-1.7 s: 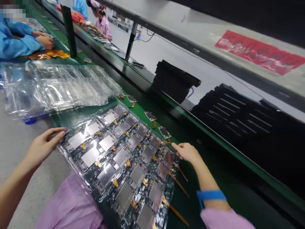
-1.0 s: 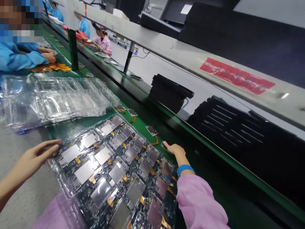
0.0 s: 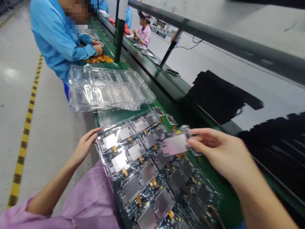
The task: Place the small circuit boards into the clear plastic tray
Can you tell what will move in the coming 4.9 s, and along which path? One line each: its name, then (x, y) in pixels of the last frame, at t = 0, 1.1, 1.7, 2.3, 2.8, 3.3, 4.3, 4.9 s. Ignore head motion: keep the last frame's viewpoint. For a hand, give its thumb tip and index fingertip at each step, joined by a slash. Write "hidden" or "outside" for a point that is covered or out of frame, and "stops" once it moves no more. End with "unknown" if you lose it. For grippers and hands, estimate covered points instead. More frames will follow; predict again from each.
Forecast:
small circuit board with orange ribbon: (175, 144) (109, 141) stops
small circuit board with orange ribbon: hidden hidden (205, 157) (153, 142) (126, 131) (124, 133) stops
small circuit board with orange ribbon: (171, 120) (171, 120) (171, 120) (171, 120) (171, 120) (171, 120) (202, 148) (204, 135)
left hand: (97, 133)/(100, 129) (88, 139)/(86, 136) (87, 123)/(87, 125) (101, 120)/(103, 123) stops

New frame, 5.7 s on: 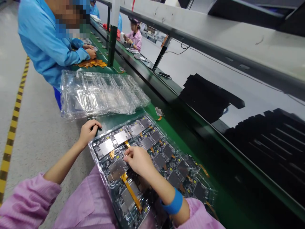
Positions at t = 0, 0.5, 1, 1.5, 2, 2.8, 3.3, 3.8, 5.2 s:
small circuit board with orange ribbon: (191, 162) (196, 162) (198, 161) (200, 161) (212, 173) (135, 153) (132, 154) (130, 155) (133, 157)
small circuit board with orange ribbon: (159, 112) (159, 112) (159, 112) (159, 112) (159, 112) (159, 112) (159, 112) (159, 112) (190, 148)
right hand: (126, 157)/(125, 155) (198, 154)/(205, 167) unknown

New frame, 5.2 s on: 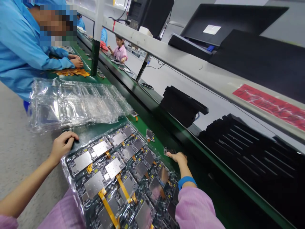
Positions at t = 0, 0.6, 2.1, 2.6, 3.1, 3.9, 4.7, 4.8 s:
small circuit board with orange ribbon: (168, 151) (152, 183) (108, 213) stops
small circuit board with orange ribbon: (150, 135) (150, 135) (163, 150) (169, 153) (174, 155) (127, 189) stops
right hand: (168, 153)/(177, 154) (163, 173)/(164, 170) (160, 152)/(168, 153) (165, 151)/(174, 159) (174, 156)/(181, 158) (132, 179)/(131, 177) (117, 202)/(126, 182) (121, 193)/(128, 180)

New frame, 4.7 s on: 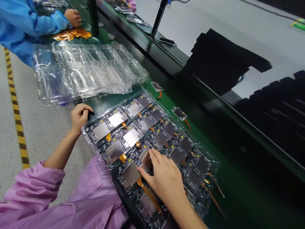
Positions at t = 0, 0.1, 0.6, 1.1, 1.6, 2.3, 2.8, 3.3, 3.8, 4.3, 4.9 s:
small circuit board with orange ribbon: (180, 113) (180, 113) (187, 118) (188, 120) (193, 121) (157, 205) (154, 209) (151, 204) stops
small circuit board with orange ribbon: (157, 87) (157, 87) (157, 87) (157, 87) (157, 87) (157, 87) (157, 87) (157, 87) (188, 115) (190, 115) (201, 120)
left hand: (86, 110)/(91, 113) (87, 110)/(92, 113) (91, 111)/(95, 115) (90, 111)/(95, 114) (90, 112)/(94, 115) (87, 110)/(92, 114) (87, 110)/(92, 114) (87, 111)/(92, 114) (91, 111)/(95, 115) (93, 111)/(97, 115) (89, 111)/(93, 114)
right hand: (140, 168)/(147, 152) (143, 162)/(149, 151) (189, 118)/(194, 124) (185, 120)/(194, 121) (198, 121)/(203, 120) (164, 192)/(162, 191) (163, 194)/(163, 193) (170, 175)/(175, 177) (186, 120)/(194, 119) (185, 114)/(195, 120) (211, 119)/(211, 119)

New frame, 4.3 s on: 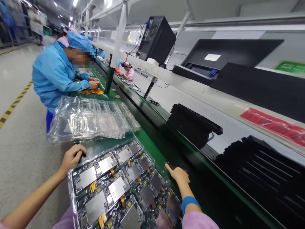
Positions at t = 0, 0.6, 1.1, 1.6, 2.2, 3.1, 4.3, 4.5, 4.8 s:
small circuit board with orange ribbon: (170, 166) (172, 172) outside outside outside hidden hidden hidden outside
small circuit board with orange ribbon: hidden (139, 131) (139, 131) (139, 131) (139, 131) (150, 142) (154, 147) (155, 146) (180, 173)
left hand: (82, 150)/(84, 155) (79, 150)/(82, 154) (77, 150)/(80, 153) (76, 150)/(79, 153) (76, 150)/(79, 153) (84, 149)/(86, 154) (83, 150)/(85, 155) (82, 150)/(85, 154) (77, 151)/(80, 155)
right hand: (166, 164)/(176, 171) (181, 172)/(183, 172) outside outside outside (150, 146)/(154, 141) (150, 149)/(162, 149) (157, 147)/(161, 144) (187, 169)/(187, 166)

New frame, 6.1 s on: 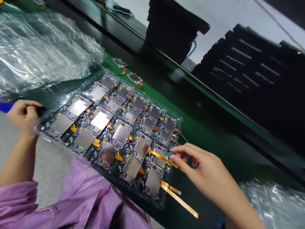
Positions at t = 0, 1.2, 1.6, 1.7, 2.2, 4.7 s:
small circuit board with orange ribbon: (135, 78) (151, 89) (153, 85) (153, 84) (176, 158) hidden
left hand: (33, 108)/(42, 105) (44, 104)/(52, 108) (43, 104)/(51, 107) (41, 105)/(50, 108) (36, 105)/(46, 107) (48, 106)/(54, 109)
right hand: (172, 156)/(170, 155) (148, 78)/(156, 85) (146, 81)/(155, 78) (152, 74)/(154, 74) (164, 138)/(168, 140) unknown

